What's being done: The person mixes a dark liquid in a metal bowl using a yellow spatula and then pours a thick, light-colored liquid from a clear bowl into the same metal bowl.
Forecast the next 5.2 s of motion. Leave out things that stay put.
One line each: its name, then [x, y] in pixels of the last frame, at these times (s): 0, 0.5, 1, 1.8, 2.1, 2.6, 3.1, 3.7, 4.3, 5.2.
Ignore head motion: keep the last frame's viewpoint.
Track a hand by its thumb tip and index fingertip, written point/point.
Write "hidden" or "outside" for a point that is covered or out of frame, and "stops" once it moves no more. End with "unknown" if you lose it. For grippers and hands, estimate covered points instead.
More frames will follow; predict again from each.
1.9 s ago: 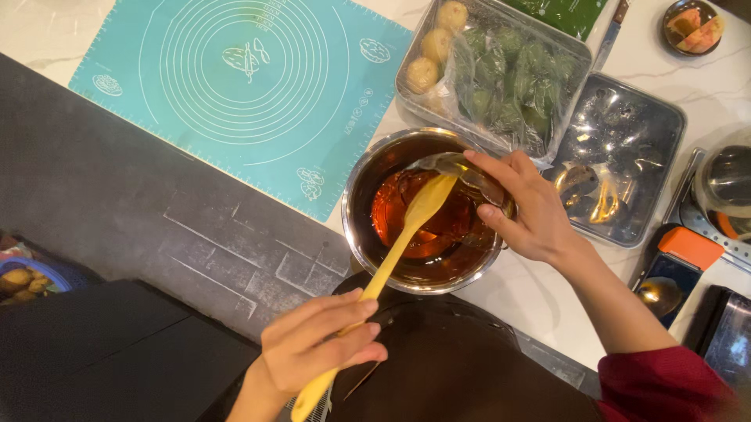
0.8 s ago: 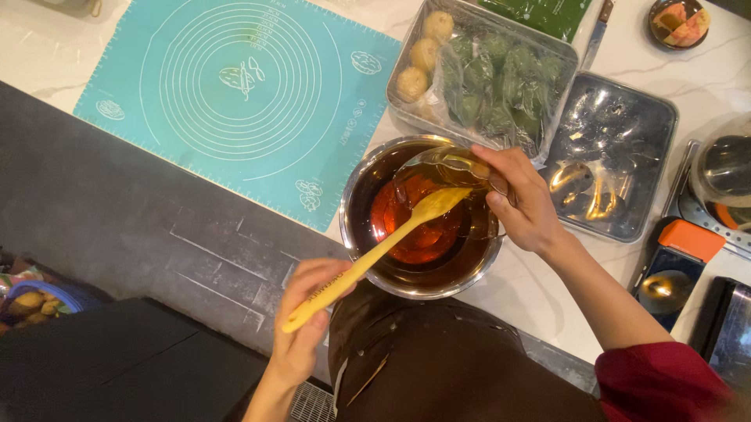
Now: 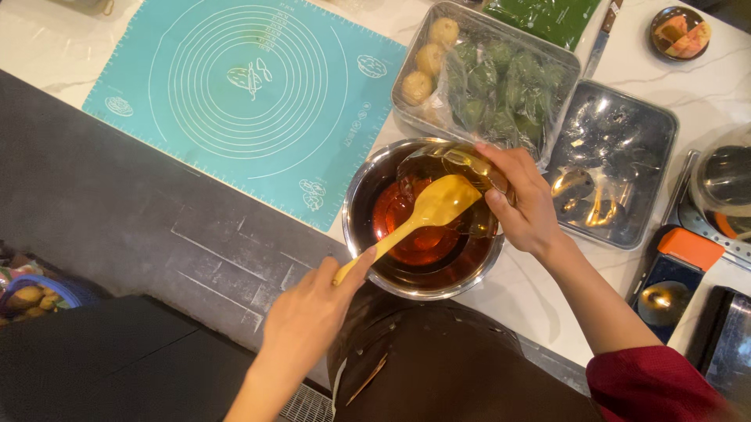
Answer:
yellow spatula: [397, 236] [388, 214] [385, 209] [389, 210] [403, 212] [384, 214] [411, 222] [394, 227] [380, 217] [420, 237]
clear glass bowl: [455, 189] [445, 197] [461, 190] [457, 203] [453, 206] [454, 206] [449, 210] [452, 198] [453, 198] [436, 215]
left hand: [339, 291]/[367, 245] [315, 255]/[361, 218] [340, 259]/[346, 223] [338, 255]/[347, 218] [319, 253]/[366, 213] [318, 262]/[343, 218] [340, 245]/[389, 208] [318, 269]/[361, 229] [341, 279]/[341, 247] [366, 253]/[399, 223]
right hand: [488, 191]/[485, 147] [474, 204]/[465, 163] [491, 202]/[490, 154] [521, 190]/[486, 153] [514, 194]/[474, 159] [521, 195]/[476, 156] [510, 196]/[465, 161] [521, 188]/[485, 149] [531, 187]/[496, 145] [471, 228]/[450, 181]

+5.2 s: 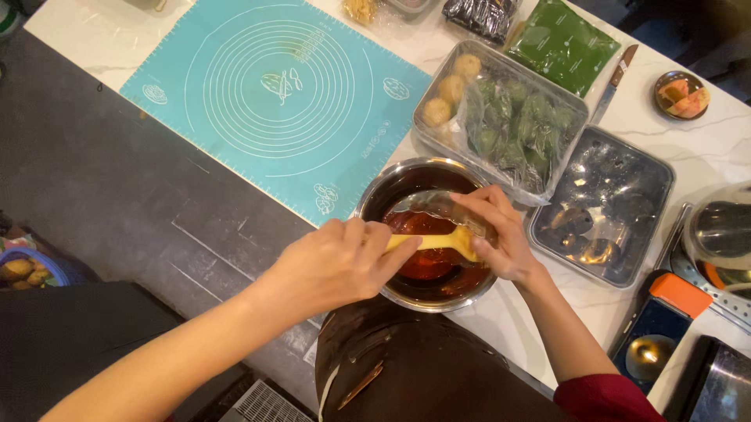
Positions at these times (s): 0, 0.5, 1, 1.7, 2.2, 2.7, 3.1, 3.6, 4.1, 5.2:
yellow spatula: [429, 241] [400, 242] [374, 210] [388, 244] [391, 213] [396, 225] [398, 221] [400, 224] [429, 240] [419, 240]
clear glass bowl: [444, 226] [454, 221] [451, 222] [459, 216] stops
left hand: [376, 252]/[411, 226] [332, 276]/[378, 238] [301, 258]/[352, 214] [333, 283]/[359, 245] [310, 268]/[365, 213] [338, 261]/[380, 210] [333, 274]/[376, 212] [336, 292]/[382, 223] [388, 279]/[412, 234] [380, 263]/[387, 239]
right hand: [476, 241]/[459, 196] [488, 223]/[485, 183] [478, 225]/[481, 184] [500, 232]/[502, 187] [499, 224]/[494, 180] [482, 235]/[483, 187] [496, 231]/[491, 183] [510, 225]/[501, 178] [518, 227]/[499, 178] [512, 234]/[499, 186]

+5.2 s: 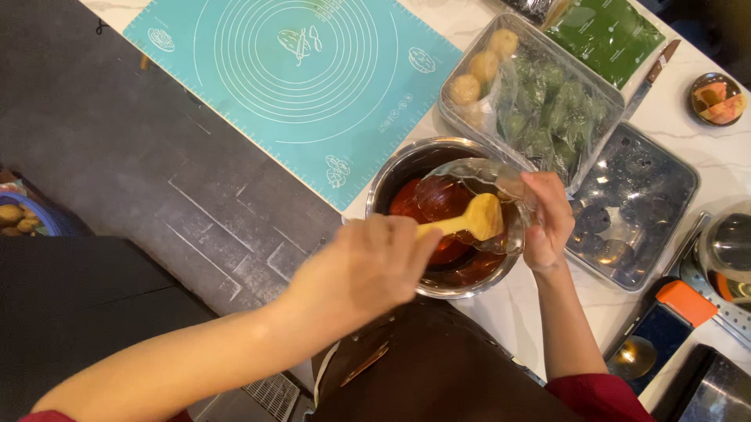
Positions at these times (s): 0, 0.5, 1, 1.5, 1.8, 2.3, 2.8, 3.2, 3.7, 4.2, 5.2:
yellow spatula: [441, 227] [410, 212] [431, 213] [442, 242] [421, 223] [434, 227] [422, 236] [389, 201] [389, 216] [391, 198] [398, 200]
clear glass bowl: [476, 205] [502, 197] [484, 205] [469, 212] [473, 210] [470, 215] [464, 207] [463, 209] [470, 206] [473, 208] [491, 197]
left hand: [397, 247]/[408, 224] [338, 271]/[375, 215] [355, 253]/[402, 211] [395, 268]/[433, 235] [348, 263]/[394, 223] [372, 236]/[420, 220] [354, 271]/[401, 234] [315, 245]/[369, 201] [338, 254]/[362, 218] [333, 239]/[364, 199] [345, 237]/[363, 208]
right hand: [532, 230]/[523, 178] [575, 211]/[559, 158] [559, 214]/[534, 163] [522, 226]/[509, 177] [544, 222]/[522, 174] [536, 228]/[506, 179] [529, 212]/[509, 169] [514, 213]/[505, 172] [521, 216]/[514, 171] [513, 226]/[510, 176] [539, 226]/[549, 182]

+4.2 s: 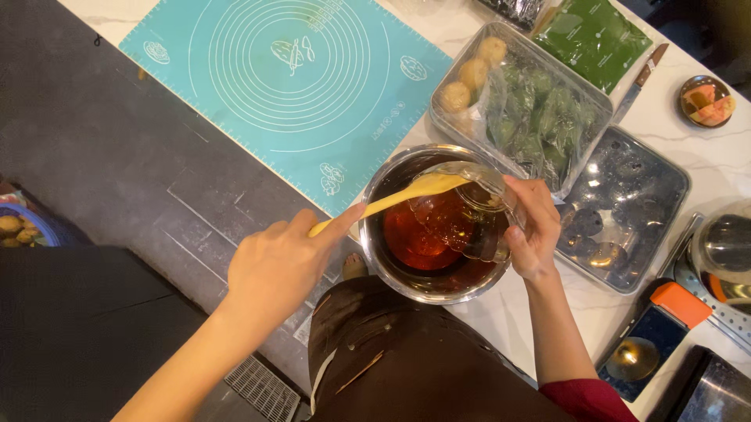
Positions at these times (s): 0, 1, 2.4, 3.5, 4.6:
yellow spatula: [387, 202] [395, 204] [421, 227] [395, 200] [418, 234]
clear glass bowl: [469, 211] [487, 200] [470, 208] [485, 198] [493, 201]
left hand: [330, 243]/[360, 203] [343, 240]/[360, 212] [371, 266]/[404, 221] [341, 230]/[361, 203] [350, 264]/[391, 235]
right hand: [509, 229]/[506, 179] [535, 229]/[544, 185] [500, 236]/[508, 193] [531, 227]/[542, 182] [533, 230]/[547, 189]

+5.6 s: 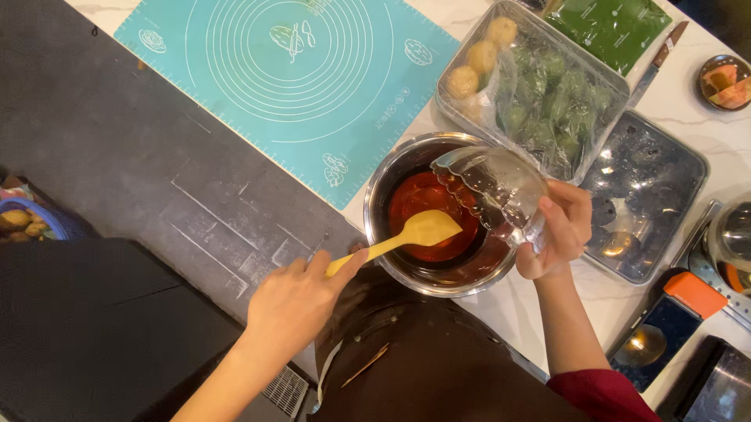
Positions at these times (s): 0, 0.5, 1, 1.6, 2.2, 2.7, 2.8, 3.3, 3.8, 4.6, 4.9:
yellow spatula: [380, 249] [394, 243] [383, 237] [382, 243] [389, 255] [376, 249] [376, 250] [378, 249] [377, 252] [380, 253] [413, 264]
clear glass bowl: [494, 195] [495, 203] [530, 203] [540, 201] [537, 197] [537, 193] [537, 193] [547, 192] [545, 192] [531, 193] [516, 188]
left hand: [326, 283]/[359, 247] [355, 279]/[373, 246] [346, 280]/[356, 249] [346, 281]/[354, 255] [336, 296]/[346, 269] [323, 292]/[332, 266] [322, 292]/[331, 266] [327, 291]/[336, 267] [330, 291]/[337, 268] [334, 287]/[341, 273] [367, 293]/[380, 289]
right hand: [523, 238]/[542, 197] [518, 257]/[545, 213] [571, 256]/[599, 210] [587, 249]/[622, 200] [589, 230]/[612, 185] [602, 223]/[610, 178] [603, 223]/[611, 178] [619, 222]/[623, 175] [615, 222]/[624, 179] [589, 223]/[604, 180] [588, 215]/[590, 164]

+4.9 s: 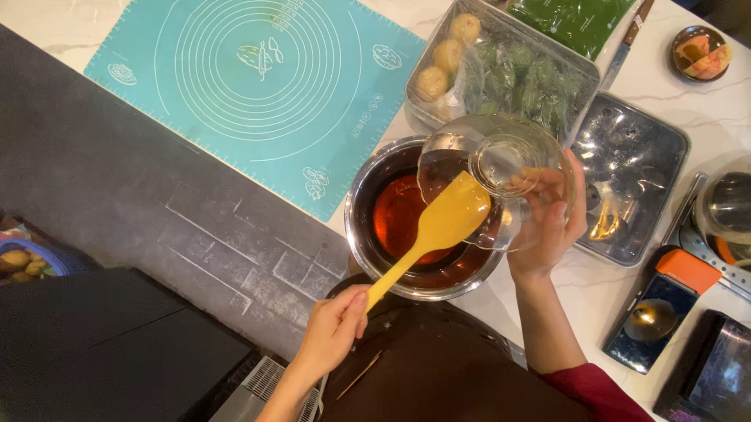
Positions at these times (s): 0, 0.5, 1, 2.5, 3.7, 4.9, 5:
yellow spatula: [404, 265] [381, 237] [387, 205] [393, 207] [388, 240] [375, 248] [366, 237]
clear glass bowl: [496, 182] [490, 176] [483, 182] [486, 180] [486, 180] [493, 194] [507, 197]
left hand: [360, 298]/[374, 293] [345, 273]/[343, 242] [336, 237]/[342, 206] [344, 234]/[351, 213] [339, 279]/[344, 244] [346, 287]/[343, 253] [340, 279]/[335, 248]
right hand: [568, 204]/[568, 151] [530, 212]/[551, 160] [528, 211]/[542, 159] [535, 226]/[555, 171] [526, 245]/[549, 199] [527, 259]/[560, 209] [544, 261]/[576, 208]

